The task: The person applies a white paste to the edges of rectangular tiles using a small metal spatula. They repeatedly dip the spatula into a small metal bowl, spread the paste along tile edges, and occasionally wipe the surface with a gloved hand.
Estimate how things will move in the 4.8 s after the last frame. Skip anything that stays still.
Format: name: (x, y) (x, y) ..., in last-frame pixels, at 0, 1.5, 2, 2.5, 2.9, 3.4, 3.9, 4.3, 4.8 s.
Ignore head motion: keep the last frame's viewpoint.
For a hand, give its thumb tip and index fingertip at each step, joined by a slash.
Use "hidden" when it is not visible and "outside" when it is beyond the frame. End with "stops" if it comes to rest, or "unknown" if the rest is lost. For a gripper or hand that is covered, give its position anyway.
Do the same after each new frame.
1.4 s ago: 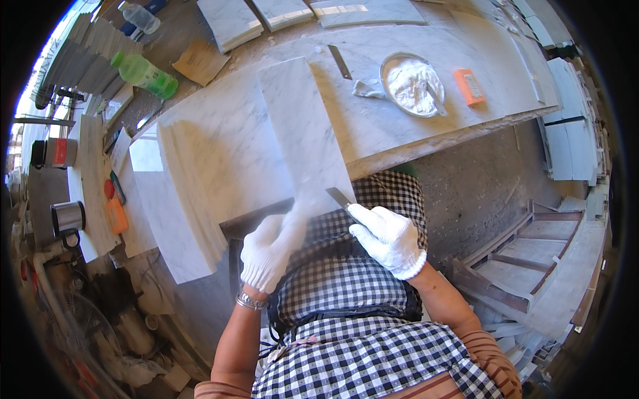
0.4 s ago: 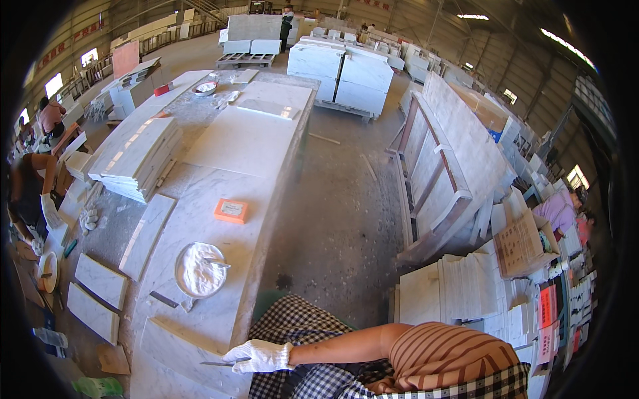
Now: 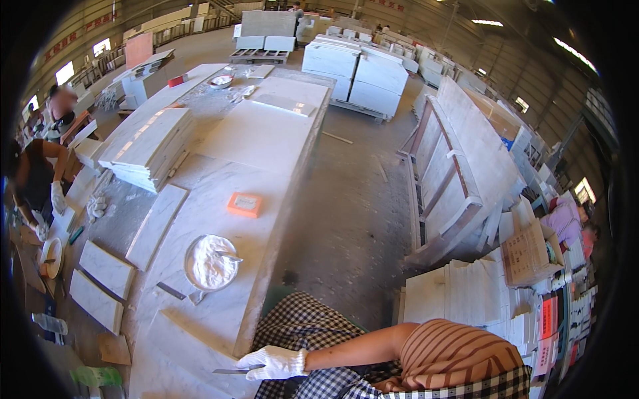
small flat metal spatula blade: (230, 371) (225, 273) (229, 275) (200, 317) (184, 332) (183, 336) (185, 338) (184, 339) (196, 330)
small translucent squeeze bottle: hidden (204, 397) (201, 391) (201, 382) (200, 378) (195, 367) (195, 363) (195, 361) (190, 356)
left hand: outside (210, 397)/(199, 391) (208, 393)/(199, 388) (205, 383)/(197, 379) (202, 379)/(197, 376) (195, 368)/(199, 371) (195, 364)/(202, 371) (196, 364)/(201, 371) (190, 358)/(196, 371)
right hand: (247, 377)/(237, 365) (242, 286)/(235, 272) (247, 287)/(239, 275) (222, 326)/(209, 316) (207, 338)/(191, 328) (209, 346)/(195, 336) (209, 348)/(195, 339) (209, 349)/(195, 340) (222, 341)/(207, 330)

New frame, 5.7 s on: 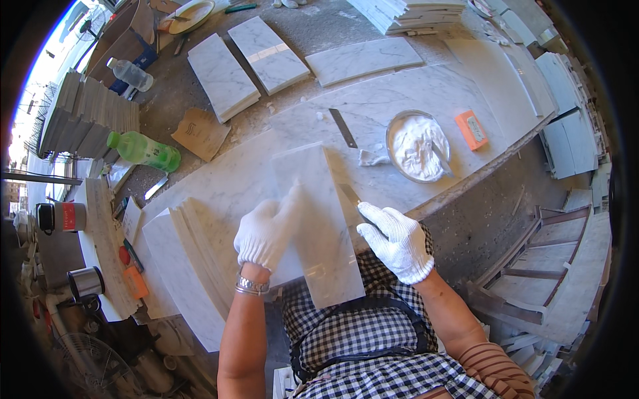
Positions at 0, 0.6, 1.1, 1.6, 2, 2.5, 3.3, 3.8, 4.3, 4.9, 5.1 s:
small flat metal spatula blade: (349, 194) (380, 191) (413, 168) (410, 168) (353, 169) (321, 158) (312, 173) (359, 173) (409, 163) (385, 167) (345, 165)
small translucent squeeze bottle: (292, 200) (271, 212) (270, 212) (272, 213) (278, 212) (283, 210) (285, 205) (283, 196) (281, 184) stops
left hand: (294, 198)/(282, 221) (271, 211)/(273, 211) (268, 211)/(271, 212) (271, 211)/(271, 214) (277, 210)/(278, 214) (282, 213)/(281, 218) (284, 208)/(279, 214) (284, 196)/(280, 204) (280, 183)/(277, 191) (282, 182)/(277, 193) (285, 180)/(278, 192)
right hand: (361, 228)/(362, 205) (386, 222)/(390, 201) (414, 195)/(420, 176) (412, 196)/(419, 178) (365, 200)/(367, 178) (336, 189)/(333, 167) (327, 199)/(323, 179) (368, 206)/(370, 188) (411, 193)/(418, 174) (391, 199)/(395, 178) (358, 199)/(358, 177)

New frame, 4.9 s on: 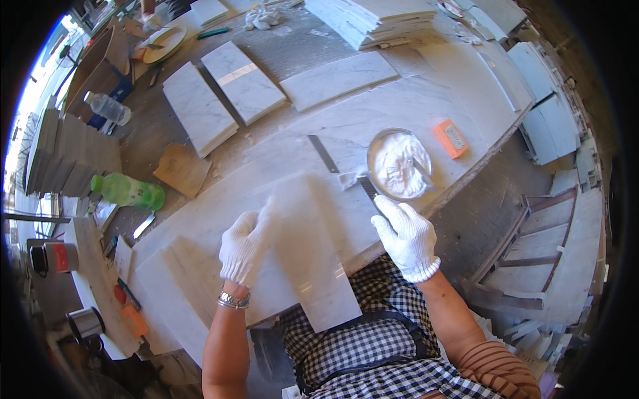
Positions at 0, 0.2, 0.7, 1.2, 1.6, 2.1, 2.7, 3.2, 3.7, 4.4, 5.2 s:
small flat metal spatula blade: (368, 189) (328, 191) (298, 192) (299, 193) (315, 199) (319, 202) (321, 203) (363, 200) (390, 189) (334, 212) (352, 224)
small translucent squeeze bottle: (267, 215) (269, 212) (272, 211) (273, 210) (275, 210) (276, 210) (268, 206) (208, 198) (208, 205) stops
left hand: (268, 213)/(264, 224) (270, 211)/(265, 223) (272, 213)/(267, 224) (274, 214)/(267, 224) (276, 215)/(267, 224) (277, 215)/(267, 225) (268, 208)/(262, 215) (213, 204)/(201, 200) (217, 213)/(197, 208) (290, 229)/(261, 205) (294, 204)/(252, 187)
right hand: (376, 219)/(379, 199) (345, 223)/(343, 202) (318, 220)/(314, 200) (314, 223)/(311, 204) (330, 231)/(329, 210) (333, 235)/(334, 214) (336, 235)/(336, 213) (371, 231)/(375, 211) (395, 215)/(399, 198) (349, 239)/(349, 218) (365, 250)/(367, 230)

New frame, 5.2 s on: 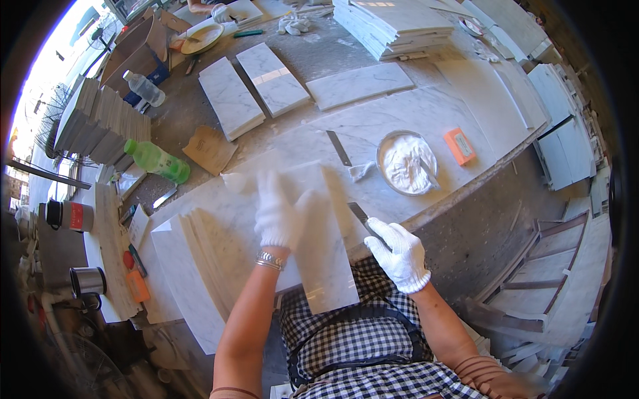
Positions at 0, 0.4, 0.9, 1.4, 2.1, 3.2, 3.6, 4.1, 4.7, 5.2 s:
small flat metal spatula blade: (359, 213) (366, 219) (366, 225) (349, 226) (352, 232) (314, 267) (318, 273) (353, 270) (371, 263) (371, 264)
left hand: (308, 193)/(272, 173) (303, 187)/(269, 168) (308, 196)/(275, 170) (284, 188)/(258, 164) (295, 202)/(263, 179) (319, 273)/(322, 269) (312, 277)/(316, 275) (299, 285)/(268, 259) (320, 273)/(280, 248) (314, 263)/(276, 242)
right hand: (369, 240)/(373, 221) (375, 245)/(379, 226) (373, 255)/(377, 238) (352, 253)/(356, 229) (356, 258)/(359, 235) (333, 292)/(328, 265) (336, 295)/(333, 266) (370, 295)/(369, 268) (385, 287)/(382, 263) (385, 287)/(383, 263)

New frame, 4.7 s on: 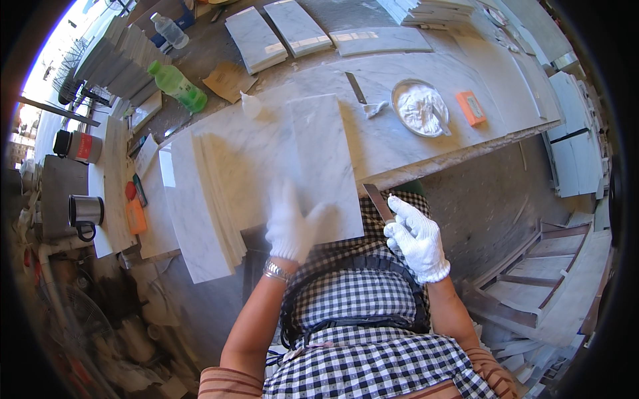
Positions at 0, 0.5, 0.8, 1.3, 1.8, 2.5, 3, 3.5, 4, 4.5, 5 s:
small flat metal spatula blade: (377, 200) (377, 202) (392, 196) (398, 192) (322, 189) (317, 186) (324, 194) (315, 193) (322, 186) (321, 202) (337, 165)
left hand: (324, 209)/(287, 180) (320, 198)/(284, 172) (371, 272)/(373, 231) (312, 214)/(268, 184) (333, 246)/(303, 208) (337, 247)/(305, 207) (337, 243)/(305, 205) stops
right hand: (390, 228)/(389, 203) (390, 227)/(390, 203) (401, 219)/(400, 196) (401, 212)/(397, 203) (342, 206)/(336, 186) (343, 202)/(333, 184) (344, 212)/(338, 194) (342, 204)/(329, 190) (341, 206)/(337, 186) (347, 212)/(332, 198) (355, 189)/(350, 167)

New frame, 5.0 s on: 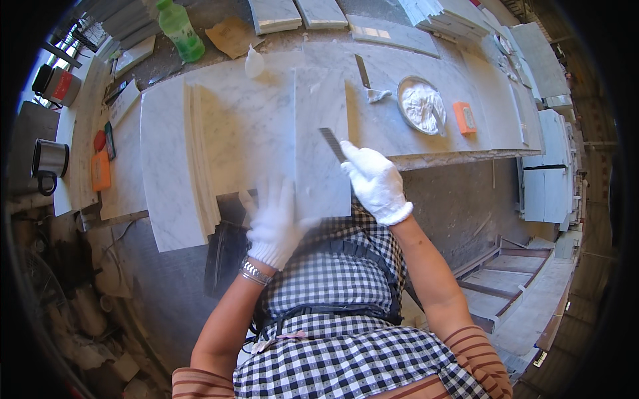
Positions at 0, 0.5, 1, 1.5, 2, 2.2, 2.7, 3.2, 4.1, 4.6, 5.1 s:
small flat metal spatula blade: (332, 143) (315, 179) (302, 180) (308, 191) (300, 182) (304, 206) (358, 180) (362, 175) (404, 182) (401, 154) (339, 114)
left hand: (313, 221)/(288, 181) (308, 222)/(288, 188) (306, 221)/(295, 193) (307, 219)/(295, 195) (307, 220)/(296, 200) (303, 219)/(293, 200) (297, 236)/(286, 204) (323, 260)/(319, 214) (334, 130)/(309, 90) (326, 120)/(292, 83) (331, 148)/(294, 109)
right hand: (346, 170)/(345, 147) (333, 202)/(328, 177) (326, 196)/(319, 176) (332, 200)/(322, 183) (331, 201)/(318, 184) (331, 209)/(315, 195) (370, 203)/(370, 181) (373, 194)/(372, 176) (409, 188)/(398, 185) (396, 175)/(387, 174) (345, 132)/(345, 124)

